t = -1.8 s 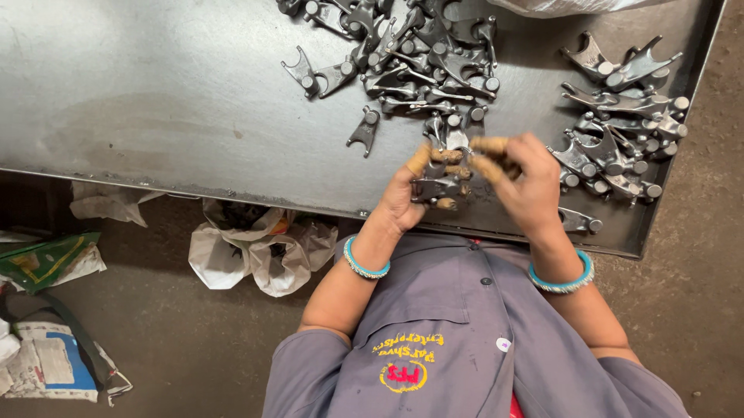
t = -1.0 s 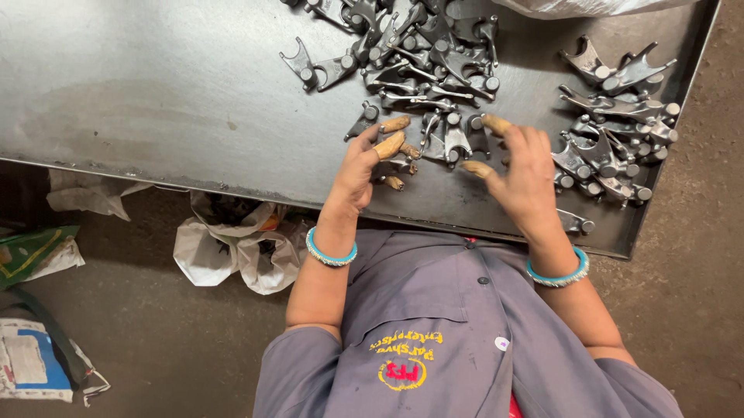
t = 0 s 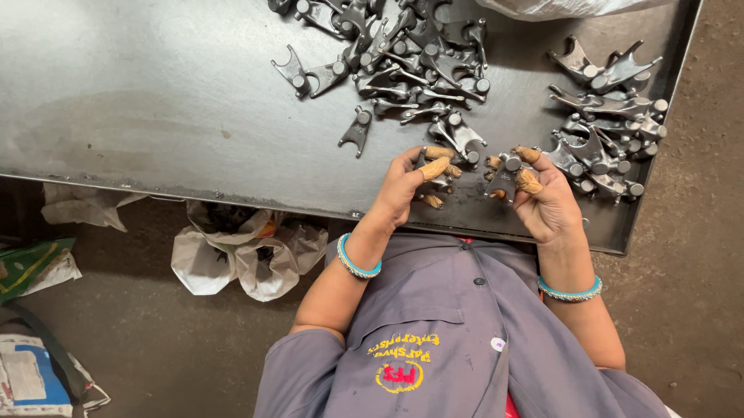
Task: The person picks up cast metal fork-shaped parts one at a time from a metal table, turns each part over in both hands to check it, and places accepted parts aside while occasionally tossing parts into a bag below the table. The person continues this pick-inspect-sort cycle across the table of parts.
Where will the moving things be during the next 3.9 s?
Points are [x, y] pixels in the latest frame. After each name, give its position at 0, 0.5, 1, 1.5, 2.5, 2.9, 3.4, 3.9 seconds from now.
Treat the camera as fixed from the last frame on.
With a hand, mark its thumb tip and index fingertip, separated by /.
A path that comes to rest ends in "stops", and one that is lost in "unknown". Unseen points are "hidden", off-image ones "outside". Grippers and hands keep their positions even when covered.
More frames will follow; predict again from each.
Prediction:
bunch of metal forks: [435, 182] [425, 186] [402, 173] [417, 171] [412, 174] [402, 175] [423, 177] [439, 191]
shiny cast metal fork: [462, 134] [462, 134] [461, 124] [507, 139] [624, 132] [618, 136] stops
small cast metal fork: hidden hidden hidden [475, 161] [475, 161] [475, 161] [502, 166] [457, 175]
left hand: [436, 166]/[448, 155] [420, 149]/[447, 146] [404, 151]/[412, 133] [422, 151]/[429, 135] [413, 148]/[424, 136] [405, 151]/[414, 138] [423, 157]/[430, 146] [430, 155]/[458, 160]
right hand: [524, 172]/[519, 150] [466, 142]/[476, 120] [452, 132]/[464, 115] [532, 138]/[532, 117] [634, 135]/[637, 121] [500, 175]/[515, 149] [515, 169]/[523, 154] [479, 189]/[486, 174]

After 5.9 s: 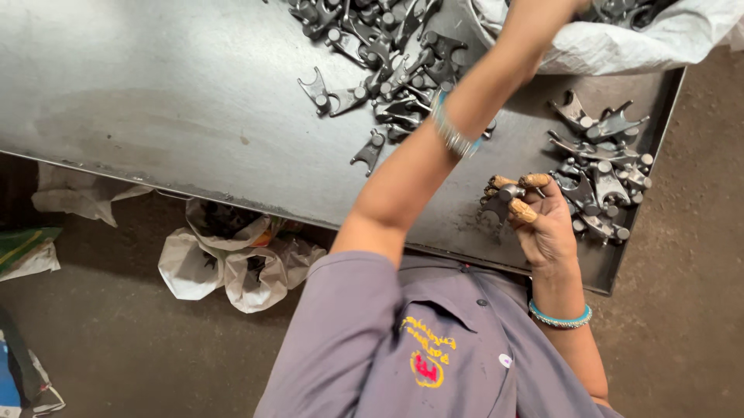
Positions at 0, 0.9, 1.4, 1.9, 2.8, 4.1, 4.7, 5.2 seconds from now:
small cast metal fork: [500, 201] [360, 191] [203, 262] hidden hidden hidden hidden hidden
small cast metal fork: [435, 143] [435, 143] hidden hidden [459, 194] [474, 201] [369, 181] [386, 184]
small cast metal fork: [370, 152] [370, 152] [370, 152] [370, 152] [370, 152] hidden [427, 190] [465, 184]
small cast metal fork: [348, 100] [348, 100] hidden hidden [367, 112] [390, 163] [390, 163] [401, 173]
left hand: outside [356, 180]/[353, 176] [197, 245]/[193, 253] [204, 284]/[193, 297] [384, 175]/[357, 91] [448, 193]/[453, 196] [403, 187]/[390, 161] [417, 197]/[389, 169]
right hand: [517, 203]/[529, 181] [455, 174]/[462, 144] unknown

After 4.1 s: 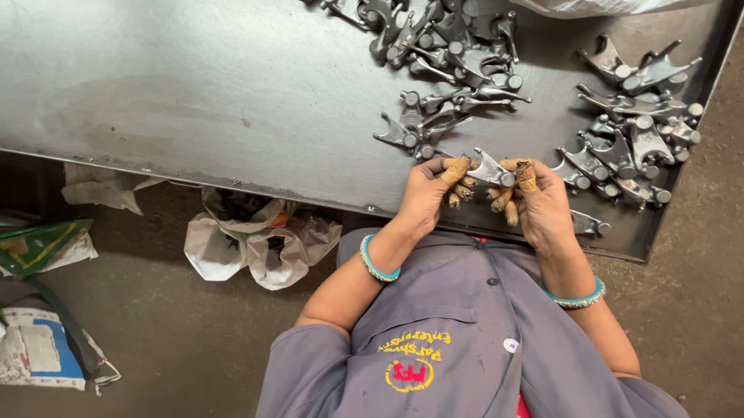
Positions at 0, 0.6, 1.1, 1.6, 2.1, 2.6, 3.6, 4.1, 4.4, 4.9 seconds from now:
small cast metal fork: [491, 171] [377, 158] [395, 160] [456, 167] [449, 166] [431, 171] [451, 190] [451, 190] [455, 190] [422, 181]
small cast metal fork: hidden [438, 164] [480, 154] [515, 163] [513, 165] [441, 148] [461, 169] [454, 168] [462, 173] [420, 142]
small cast metal fork: hidden hidden [482, 185] [482, 185] [482, 185] [482, 185] [519, 183] [527, 174] [482, 171] hidden
small cast metal fork: [399, 135] [399, 135] [410, 147] [471, 155] [485, 144] [485, 144] [485, 144] [485, 144] [485, 144] [484, 157]
left hand: [462, 164]/[468, 166] [414, 161]/[399, 134] [430, 171]/[399, 142] [481, 182]/[461, 150] [472, 156]/[472, 152] [437, 143]/[440, 132] [464, 178]/[469, 162] [468, 173]/[479, 167] [447, 150]/[478, 162] [405, 137]/[431, 135]
right hand: [522, 167]/[505, 168] [451, 153]/[432, 125] [484, 181]/[492, 160] [547, 172]/[526, 161] [540, 173]/[520, 163] [486, 186]/[503, 153] [540, 189]/[536, 174] [552, 170]/[533, 171] [498, 194]/[501, 180] [474, 176]/[496, 154]

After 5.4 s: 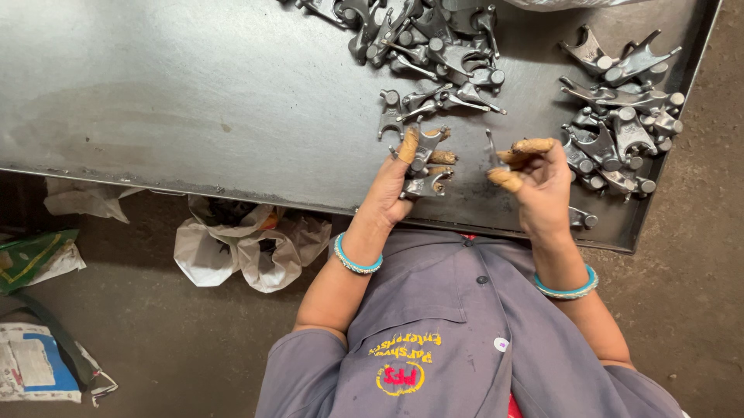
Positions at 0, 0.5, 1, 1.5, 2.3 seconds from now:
small cast metal fork: [425, 183] [448, 198] [479, 133] hidden hidden
small cast metal fork: [424, 147] [450, 156] [478, 93] hidden hidden
small cast metal fork: [495, 160] [487, 166] [499, 78] hidden hidden
small cast metal fork: [465, 103] [465, 103] [476, 109] [486, 114] [487, 155]
left hand: [410, 136]/[438, 136] [448, 160]/[454, 148] [489, 86]/[506, 67] outside [412, 152]/[405, 93]
right hand: [496, 171]/[519, 150] [502, 175]/[499, 159] [519, 140]/[532, 123] [492, 121]/[497, 111] [481, 167]/[486, 140]

